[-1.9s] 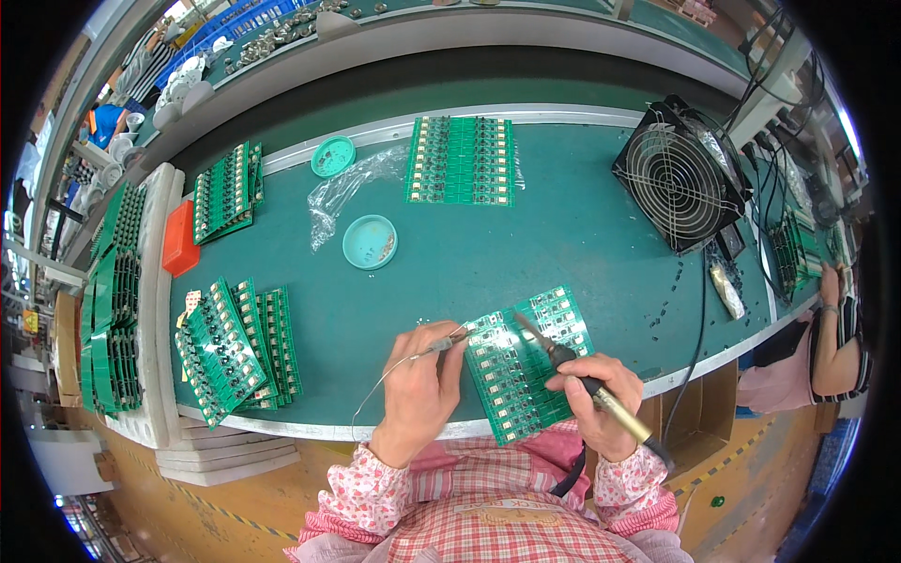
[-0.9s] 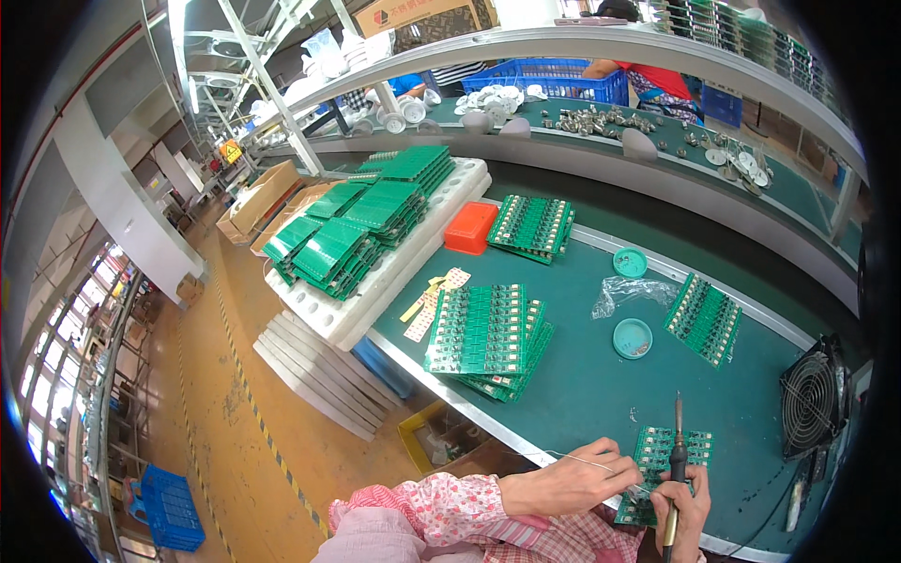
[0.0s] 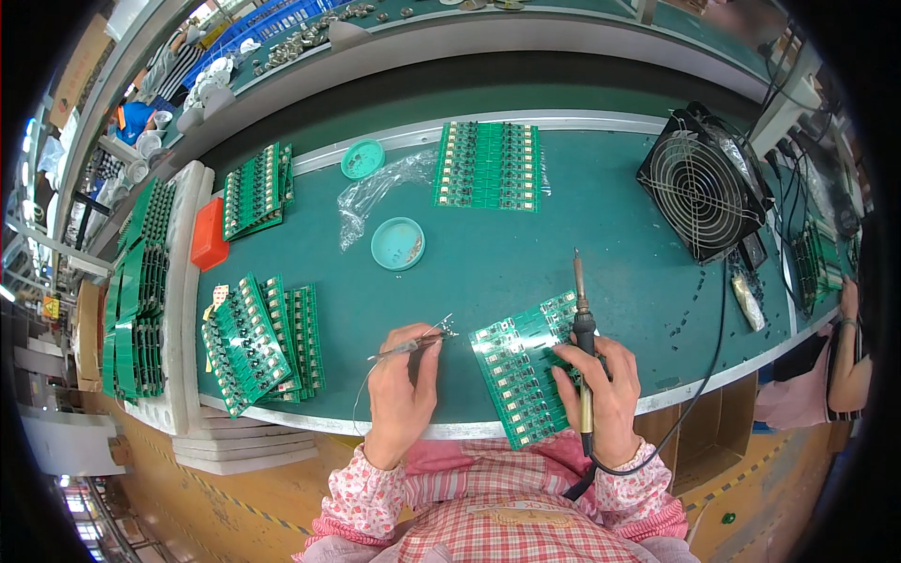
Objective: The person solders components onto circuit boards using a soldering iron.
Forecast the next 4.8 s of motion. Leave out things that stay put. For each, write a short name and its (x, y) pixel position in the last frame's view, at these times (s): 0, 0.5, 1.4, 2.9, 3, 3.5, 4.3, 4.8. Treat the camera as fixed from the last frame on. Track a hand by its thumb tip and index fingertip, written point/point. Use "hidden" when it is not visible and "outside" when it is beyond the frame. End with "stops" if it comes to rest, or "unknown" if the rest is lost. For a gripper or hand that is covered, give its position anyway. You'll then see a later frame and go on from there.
soldering iron: (584, 346) (583, 344) (579, 345) (596, 350) (602, 352) (607, 350) (594, 399) (586, 405)
metal tweezers: (408, 346) (409, 345) (416, 345) (460, 356) (465, 355) (468, 346) (453, 361) (451, 364)
solder wire: (365, 380) (364, 378) (365, 380) hidden (416, 391) (417, 384) (398, 394) (397, 396)
left hand: (432, 349)/(430, 335) (433, 350)/(433, 337) (435, 346)/(437, 333) (483, 358)/(482, 354) (491, 358)/(490, 352) (489, 351)/(487, 340) (471, 361)/(475, 348) (470, 365)/(474, 349)
right hand: (559, 375)/(562, 350) (558, 374)/(561, 348) (557, 372)/(559, 349) (570, 372)/(575, 350) (581, 368)/(585, 349) (594, 357)/(597, 341) (580, 412)/(581, 394) (568, 413)/(572, 398)

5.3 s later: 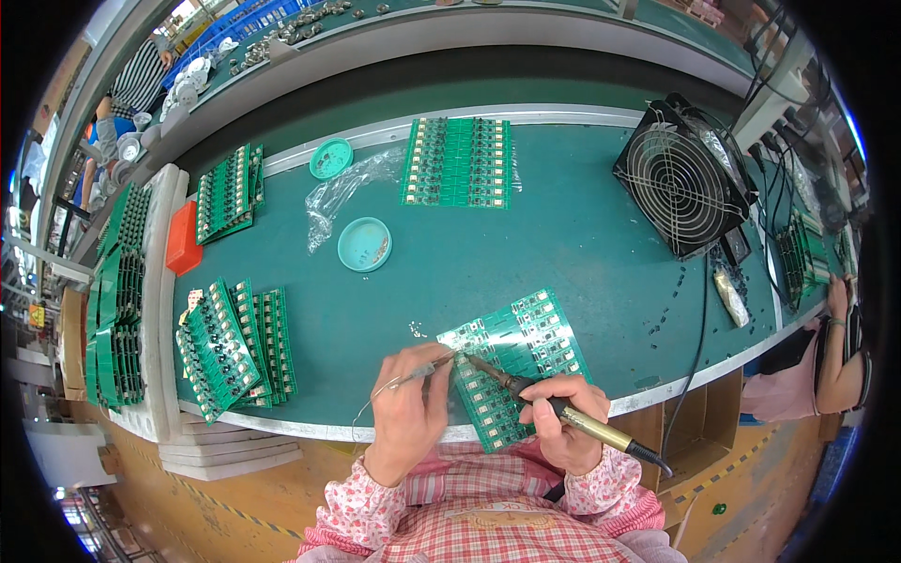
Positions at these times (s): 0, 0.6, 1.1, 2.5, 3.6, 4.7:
soldering iron: (552, 404) (550, 403) (549, 405) (542, 361) (546, 364) (566, 410)
metal tweezers: (421, 370) (425, 373) (428, 371) (386, 349) (418, 365) (428, 367)
solder wire: (369, 403) (370, 402) (370, 402) (346, 384) (365, 399) (372, 399)
left hand: (439, 367)/(443, 354) (442, 368)/(445, 356) (445, 369)/(448, 354) (411, 348)/(407, 338) (443, 367)/(444, 354) (446, 367)/(448, 352)
right hand: (527, 403)/(529, 394) (522, 403)/(522, 393) (520, 408)/(524, 397) (519, 385)/(525, 349) (522, 383)/(530, 350) (553, 421)/(546, 404)

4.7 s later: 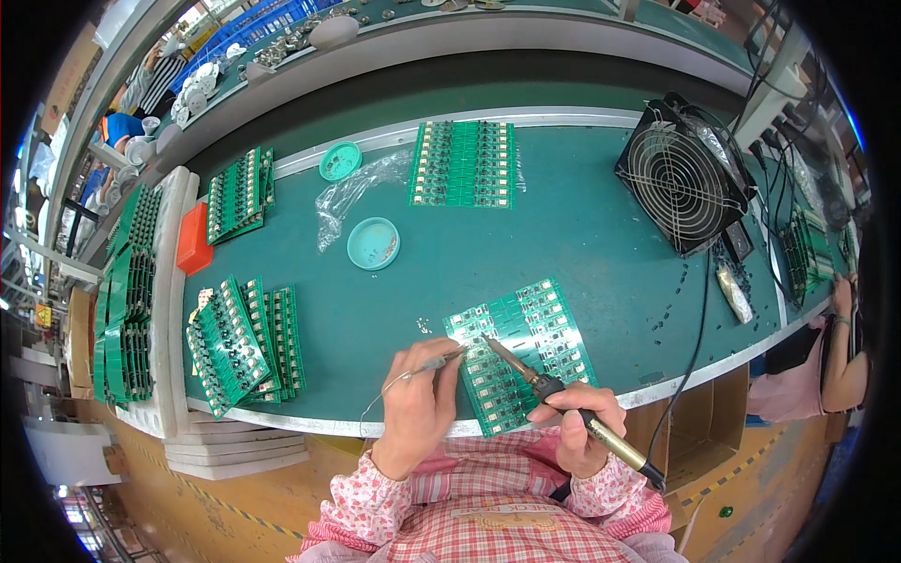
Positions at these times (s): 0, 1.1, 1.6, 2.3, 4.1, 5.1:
metal tweezers: (435, 363) (436, 364) (438, 362) (382, 349) (395, 348) (426, 370)
solder wire: (380, 394) (379, 399) (379, 397) (344, 386) (352, 384) (373, 400)
left hand: (452, 364)/(455, 348) (452, 363)/(455, 350) (454, 362)/(457, 348) (409, 350)/(408, 340) (415, 347)/(415, 337) (446, 370)/(451, 360)
right hand: (557, 415)/(551, 398) (530, 399)/(525, 390) (536, 404)/(533, 395) (556, 395)/(551, 383) stops

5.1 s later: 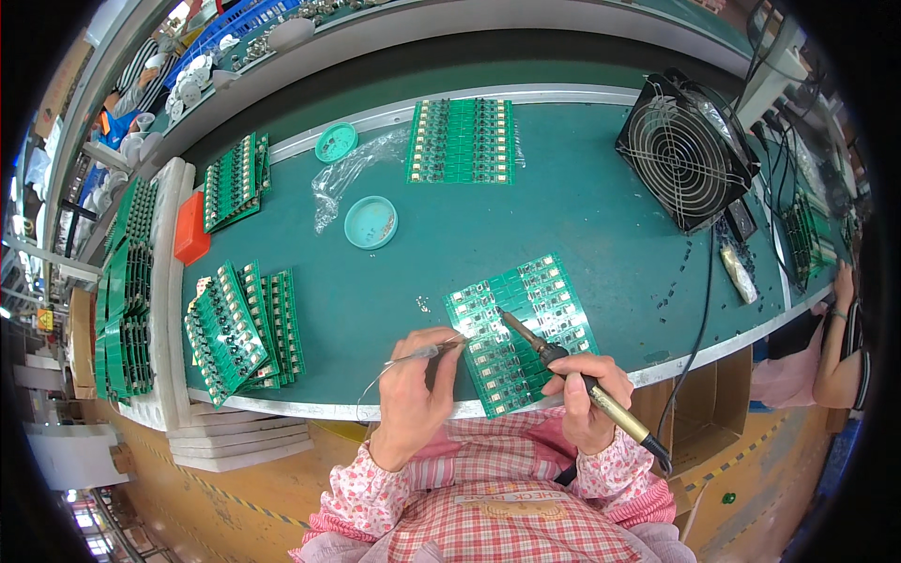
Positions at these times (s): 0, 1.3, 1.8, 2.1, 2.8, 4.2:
soldering iron: (577, 376) (575, 395) (572, 393) (563, 385) (555, 397) (540, 326)
metal tweezers: (427, 350) (438, 353) (437, 354) (438, 355) (442, 356) (387, 343)
solder wire: (373, 383) (379, 385) (379, 385) (379, 385) (380, 386) (352, 373)
left hand: (447, 350)/(452, 340) (455, 352)/(458, 340) (455, 352)/(458, 340) (456, 353)/(458, 341) (459, 355)/(461, 339) (420, 345)/(417, 333)
right hand: (560, 375)/(557, 364) (565, 403)/(558, 389) (557, 396)/(550, 384) (546, 385)/(540, 378) (528, 393)/(526, 383) (516, 366)/(523, 317)

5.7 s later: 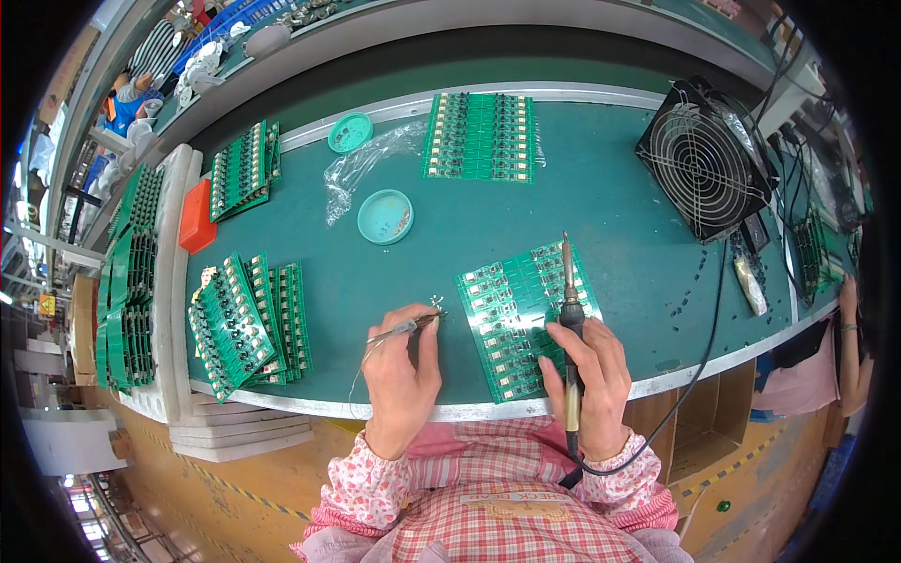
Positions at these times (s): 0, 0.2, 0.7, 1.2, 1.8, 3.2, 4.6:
soldering iron: (572, 336) (572, 336) (596, 361) (591, 361) (589, 401) (576, 388) (590, 386)
metal tweezers: (404, 328) (408, 328) (441, 344) (448, 346) (452, 348) (455, 351) (387, 330)
solder wire: (359, 369) (361, 368) (382, 379) (389, 378) (390, 379) (391, 379) (349, 367)
left hand: (428, 324)/(428, 314) (430, 324)/(430, 314) (463, 349)/(466, 334) (468, 346)/(471, 333) (468, 347)/(472, 333) (471, 349)/(476, 334) (420, 331)/(417, 319)
right hand: (545, 363)/(553, 328) (546, 362)/(555, 328) (570, 365)/(584, 349) (574, 362)/(582, 348) (573, 407)/(572, 395) (548, 386)/(550, 375) (575, 385)/(573, 378)

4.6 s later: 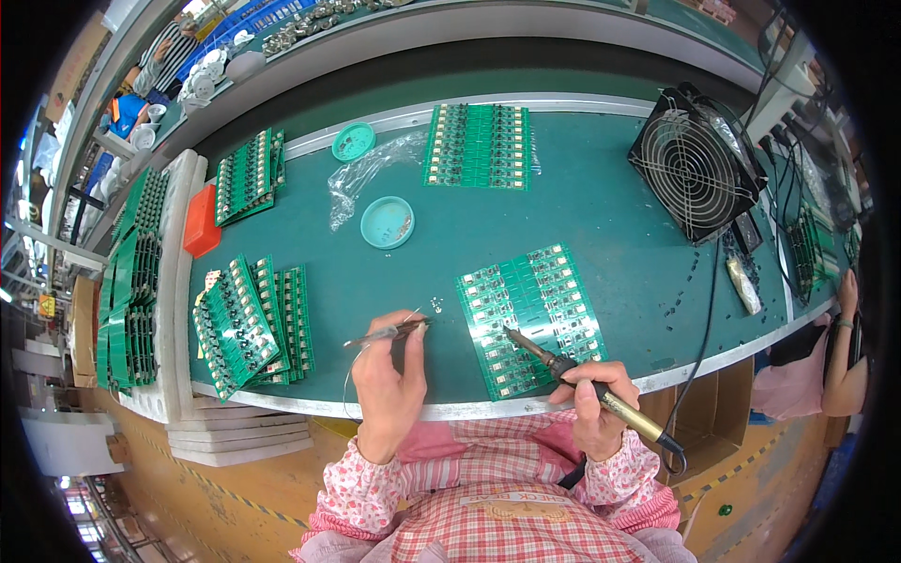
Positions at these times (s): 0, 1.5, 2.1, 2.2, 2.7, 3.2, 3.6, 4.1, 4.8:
soldering iron: (586, 384) (587, 384) (588, 384) (588, 384) (589, 385) (588, 386) (588, 386) (591, 398) (584, 403)
metal tweezers: (387, 332) (397, 331) (398, 332) (398, 332) (398, 331) (446, 356) (449, 359) (455, 359) (457, 358)
solder wire: (351, 367) (355, 368) (355, 369) (355, 369) (356, 367) (391, 383) stops
left hand: (420, 333)/(417, 321) (422, 332)/(420, 322) (420, 331)/(420, 319) (421, 332)/(420, 320) (424, 333)/(423, 325) (468, 360)/(472, 347) stops

